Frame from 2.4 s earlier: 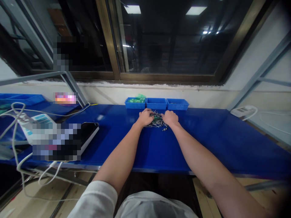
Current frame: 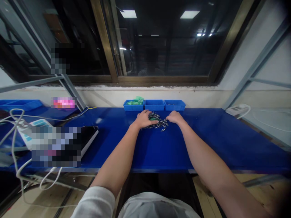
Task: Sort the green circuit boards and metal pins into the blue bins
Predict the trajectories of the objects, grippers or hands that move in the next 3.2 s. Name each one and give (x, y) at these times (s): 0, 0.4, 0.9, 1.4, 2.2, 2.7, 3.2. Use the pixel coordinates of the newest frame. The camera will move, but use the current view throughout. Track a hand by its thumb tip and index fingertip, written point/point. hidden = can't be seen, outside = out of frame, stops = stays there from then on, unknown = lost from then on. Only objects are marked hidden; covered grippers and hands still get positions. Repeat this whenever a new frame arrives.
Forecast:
metal pin: hidden hidden hidden (161, 115) (165, 116) (172, 109) hidden
left hand: (158, 122)/(153, 113) (167, 131)/(162, 116) (165, 123)/(160, 116) (160, 116)/(160, 117) (150, 111)/(150, 110) (146, 111)/(146, 109) (146, 113)/(146, 111)

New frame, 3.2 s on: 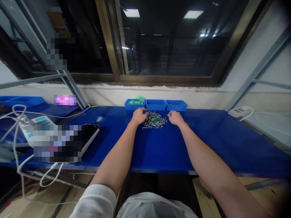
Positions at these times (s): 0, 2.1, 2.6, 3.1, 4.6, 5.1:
left hand: (148, 112)/(147, 111) (153, 116)/(148, 112) (158, 119)/(152, 113) (157, 114)/(158, 115) (143, 111)/(144, 113) (144, 109)/(143, 115)
right hand: (167, 116)/(168, 117) (166, 114)/(167, 116) (165, 116)/(167, 117) (158, 112)/(160, 114) (177, 103)/(175, 104) (167, 117)/(169, 118)

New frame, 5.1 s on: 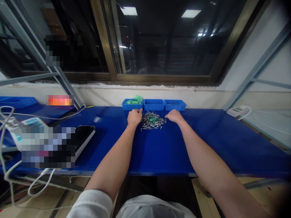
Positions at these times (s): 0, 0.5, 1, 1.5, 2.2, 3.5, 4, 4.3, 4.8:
metal pin: hidden hidden (156, 115) (157, 115) (165, 103) hidden hidden hidden hidden
left hand: (142, 109)/(141, 115) (143, 112)/(142, 114) (154, 116)/(155, 113) (156, 117)/(156, 116) (147, 113)/(148, 112) (149, 114)/(149, 112) (160, 117)/(157, 120) (155, 116)/(154, 120) (149, 114)/(148, 112)
right hand: (165, 117)/(167, 118) (168, 120)/(168, 118) (158, 115)/(157, 116) (158, 112)/(160, 116) (169, 101)/(162, 107) (162, 115)/(163, 117) (157, 111)/(157, 110) (158, 113)/(159, 112) (166, 110)/(164, 112)

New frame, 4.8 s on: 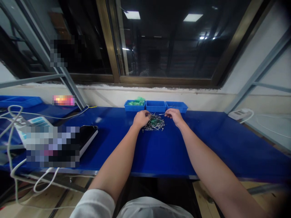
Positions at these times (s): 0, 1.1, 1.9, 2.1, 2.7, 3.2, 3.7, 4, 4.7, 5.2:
left hand: (150, 116)/(150, 114) (155, 118)/(151, 115) (159, 121)/(158, 120) (159, 119)/(157, 122) (155, 115)/(154, 116) (151, 114)/(148, 111) (156, 130)/(151, 114) (158, 132)/(153, 115) (158, 118)/(159, 118) (157, 119)/(159, 117)
right hand: (168, 112)/(165, 114) (167, 122)/(165, 120) (161, 120)/(160, 121) (158, 119)/(158, 119) (163, 114)/(163, 117) (170, 113)/(172, 103) (164, 122)/(167, 123) (164, 123)/(167, 122) (161, 120)/(161, 118) (162, 116)/(161, 116)

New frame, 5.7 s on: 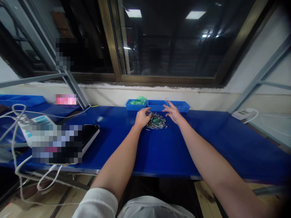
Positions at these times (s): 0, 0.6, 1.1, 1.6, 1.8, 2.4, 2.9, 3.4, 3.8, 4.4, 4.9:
left hand: (151, 113)/(151, 108) (157, 119)/(153, 114) (157, 118)/(154, 114) (159, 118)/(160, 116) (158, 119)/(161, 118) (158, 118)/(159, 115) (153, 113)/(154, 111) (151, 116)/(149, 113) (151, 117)/(150, 114) stops
right hand: (165, 109)/(165, 102) (166, 119)/(166, 120) (164, 123)/(167, 122) (162, 121)/(163, 121) (161, 122)/(160, 121) (161, 115)/(161, 116) (171, 110)/(172, 103) (169, 118)/(166, 117) (168, 121)/(164, 119) (167, 122)/(166, 121) (167, 123)/(166, 122)

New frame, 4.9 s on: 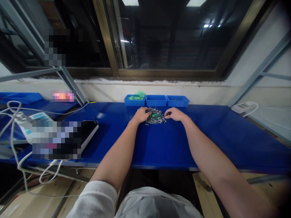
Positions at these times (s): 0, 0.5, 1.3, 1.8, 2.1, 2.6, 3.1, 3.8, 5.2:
metal pin: (165, 117) (165, 113) (159, 110) hidden hidden hidden hidden hidden hidden
metal pin: hidden hidden hidden hidden hidden hidden (158, 111) (166, 103) hidden
left hand: (150, 112)/(150, 110) (151, 111)/(151, 108) (156, 113)/(157, 114) (148, 110)/(150, 108) (149, 111)/(150, 109) (149, 112)/(151, 109) (156, 112)/(157, 112) (149, 107)/(150, 107) (151, 111)/(151, 110)
right hand: (166, 118)/(165, 117) (165, 114)/(164, 114) (159, 109)/(160, 112) (165, 108)/(162, 103) (163, 113)/(162, 113) (162, 115)/(162, 116) (159, 111)/(159, 113) (169, 102)/(168, 103) (164, 113)/(163, 113)

